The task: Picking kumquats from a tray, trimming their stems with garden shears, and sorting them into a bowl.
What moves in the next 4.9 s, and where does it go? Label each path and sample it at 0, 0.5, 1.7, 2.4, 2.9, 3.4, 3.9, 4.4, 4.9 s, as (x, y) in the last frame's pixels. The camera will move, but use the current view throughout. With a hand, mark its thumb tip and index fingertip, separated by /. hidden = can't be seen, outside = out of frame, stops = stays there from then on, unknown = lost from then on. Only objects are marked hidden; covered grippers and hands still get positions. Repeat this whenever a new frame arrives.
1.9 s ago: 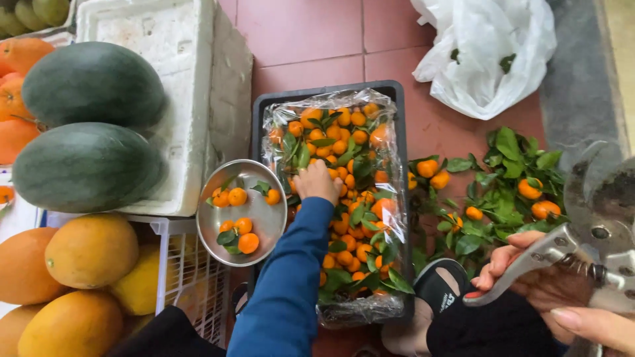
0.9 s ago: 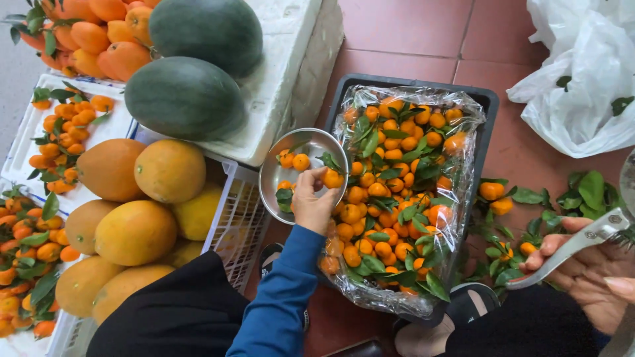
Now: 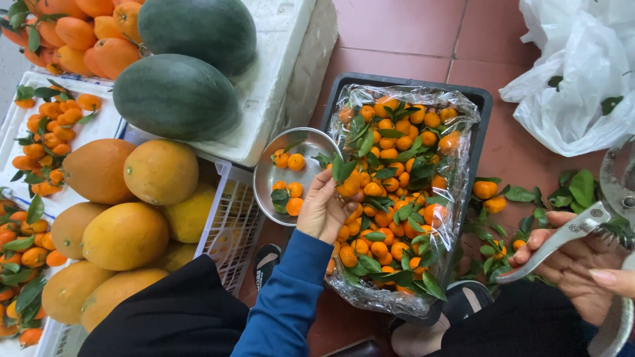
metal garden shears: (607, 213) outside (620, 202) (611, 190) (611, 132) (567, 126) (537, 141) (523, 152) (510, 154)
kumquat with leaves: (347, 184) (462, 229) hidden hidden hidden hidden hidden hidden hidden
round kumquat: hidden hidden (395, 188) (386, 205) (387, 222) hidden hidden hidden hidden
leafy kumquat sprig: hidden hidden hidden hidden hidden hidden (378, 202) (378, 196) (341, 189)
left hand: (331, 181)/(333, 171) (478, 250)/(462, 209) (394, 208)/(391, 174) (384, 221)/(380, 189) (393, 230)/(381, 212) (374, 193)/(362, 185) (369, 200)/(375, 189) (369, 217)/(367, 185) (349, 206)/(329, 168)
right hand: (581, 263)/(554, 212) (615, 282)/(568, 219) (605, 253)/(552, 199) (596, 234)/(550, 190) (601, 154)/(562, 138) (557, 151)/(520, 138) (527, 173)/(493, 155) (514, 186)/(486, 161) (504, 185)/(478, 167)

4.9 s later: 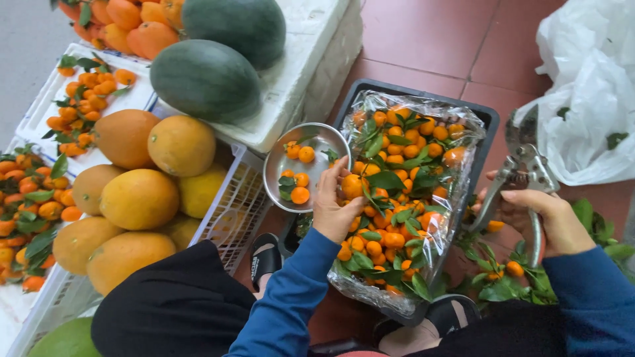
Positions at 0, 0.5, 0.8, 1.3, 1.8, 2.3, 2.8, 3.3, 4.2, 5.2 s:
metal garden shears: (524, 167) (516, 163) (521, 164) (529, 166) (528, 168) (514, 195) (466, 202) (466, 204) (441, 203) (433, 216)
leafy kumquat sprig: (354, 185) (320, 176) (312, 191) stops
kumquat cluster with leaves: hidden hidden hidden hidden (407, 147) (412, 150) (424, 157) (431, 163) (405, 161) (391, 171)
left hand: (361, 199)/(347, 160) (329, 183)/(311, 151) (390, 146)/(388, 130) (387, 128)/(385, 117) (399, 151)/(403, 130) (393, 162)/(406, 142) (409, 177)/(413, 137) (402, 188)/(397, 123) (425, 164)/(403, 143) (385, 165)/(388, 154)
right hand: (514, 195)/(491, 177) (510, 197)/(488, 179) (513, 199)/(491, 184) (518, 201)/(497, 177) (519, 205)/(497, 182) (504, 239)/(491, 200) (457, 234)/(473, 196) (460, 230)/(477, 200) (456, 220)/(461, 200) (439, 249)/(446, 213)

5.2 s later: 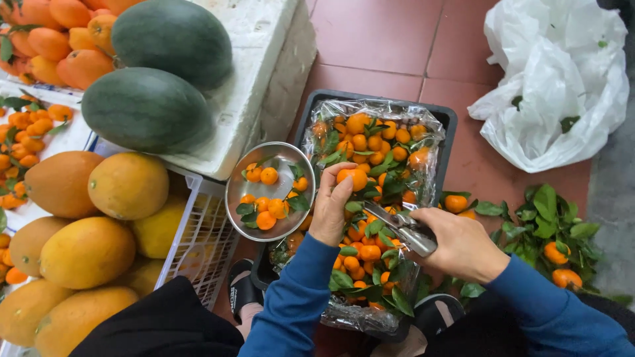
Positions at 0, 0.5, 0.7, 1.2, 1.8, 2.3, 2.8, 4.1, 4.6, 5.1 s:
metal garden shears: (399, 222) (401, 226) (412, 225) (407, 230) (445, 199) (436, 201) (439, 199) (439, 225) (450, 252) (524, 294)
kumquat cluster with leaves: (352, 180) (362, 179) (358, 176) (380, 180) (302, 188) (260, 176) (273, 173) stops
kumquat with leaves: hidden hidden hidden hidden hidden hidden hidden (387, 215) (400, 244) (476, 247)
left hand: (342, 178)/(346, 165) (355, 179)/(357, 164) (350, 176)/(353, 162) (367, 183)/(370, 168) (287, 183)/(312, 178) (267, 173)/(258, 170) (345, 149)/(338, 141) (388, 224)/(368, 166) (394, 252)/(401, 176) (482, 264)/(469, 234)
right hand: (408, 256)/(412, 218) (407, 258)/(413, 226) (420, 259)/(426, 225) (411, 259)/(420, 229) (438, 236)/(445, 200) (430, 236)/(439, 200) (434, 234)/(443, 196) (460, 262)/(459, 215) (476, 285)/(468, 241) (498, 327)/(516, 321)

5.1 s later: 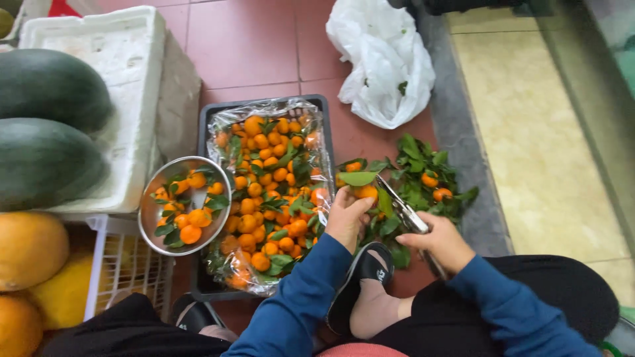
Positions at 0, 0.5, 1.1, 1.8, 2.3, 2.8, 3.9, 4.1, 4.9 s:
metal garden shears: (407, 213) (495, 169) (381, 77) (357, 85) (352, 145) (380, 142) (382, 123) (383, 123) (371, 131)
kumquat with leaves: (365, 191) (324, 176) hidden hidden hidden hidden hidden hidden hidden
round kumquat: hidden hidden hidden (271, 152) (291, 150) (307, 147) (199, 196) (199, 196) hidden
left hand: (372, 202)/(359, 185) (325, 191)/(310, 164) (248, 164)/(240, 147) (266, 153)/(257, 140) (292, 154)/(277, 135) (311, 152)/(296, 129) (273, 160)/(267, 147) (277, 167)/(273, 153) (202, 196)/(186, 163)
right hand: (399, 244)/(409, 235) (498, 184)/(465, 177) (384, 96)/(356, 96) (364, 105)/(337, 105) (362, 176)/(341, 161) (379, 167)/(372, 164) (381, 150)/(371, 139) (383, 150)/(372, 140) (375, 159)/(367, 157)

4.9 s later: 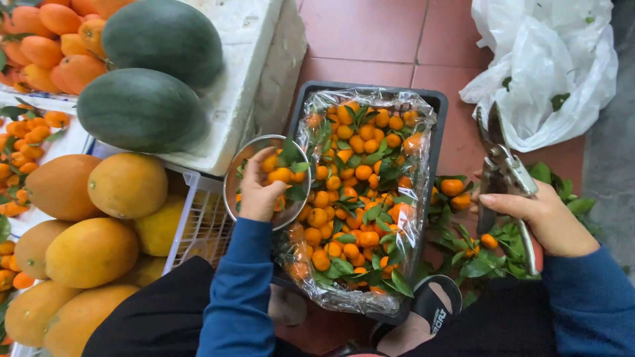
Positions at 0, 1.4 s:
metal garden shears: (502, 164) (487, 173)
leafy kumquat sprig: (281, 173) (271, 164)
left hand: (283, 186)/(275, 149) (346, 184)/(357, 178)
right hand: (495, 202)/(483, 194) (479, 213)/(470, 200)

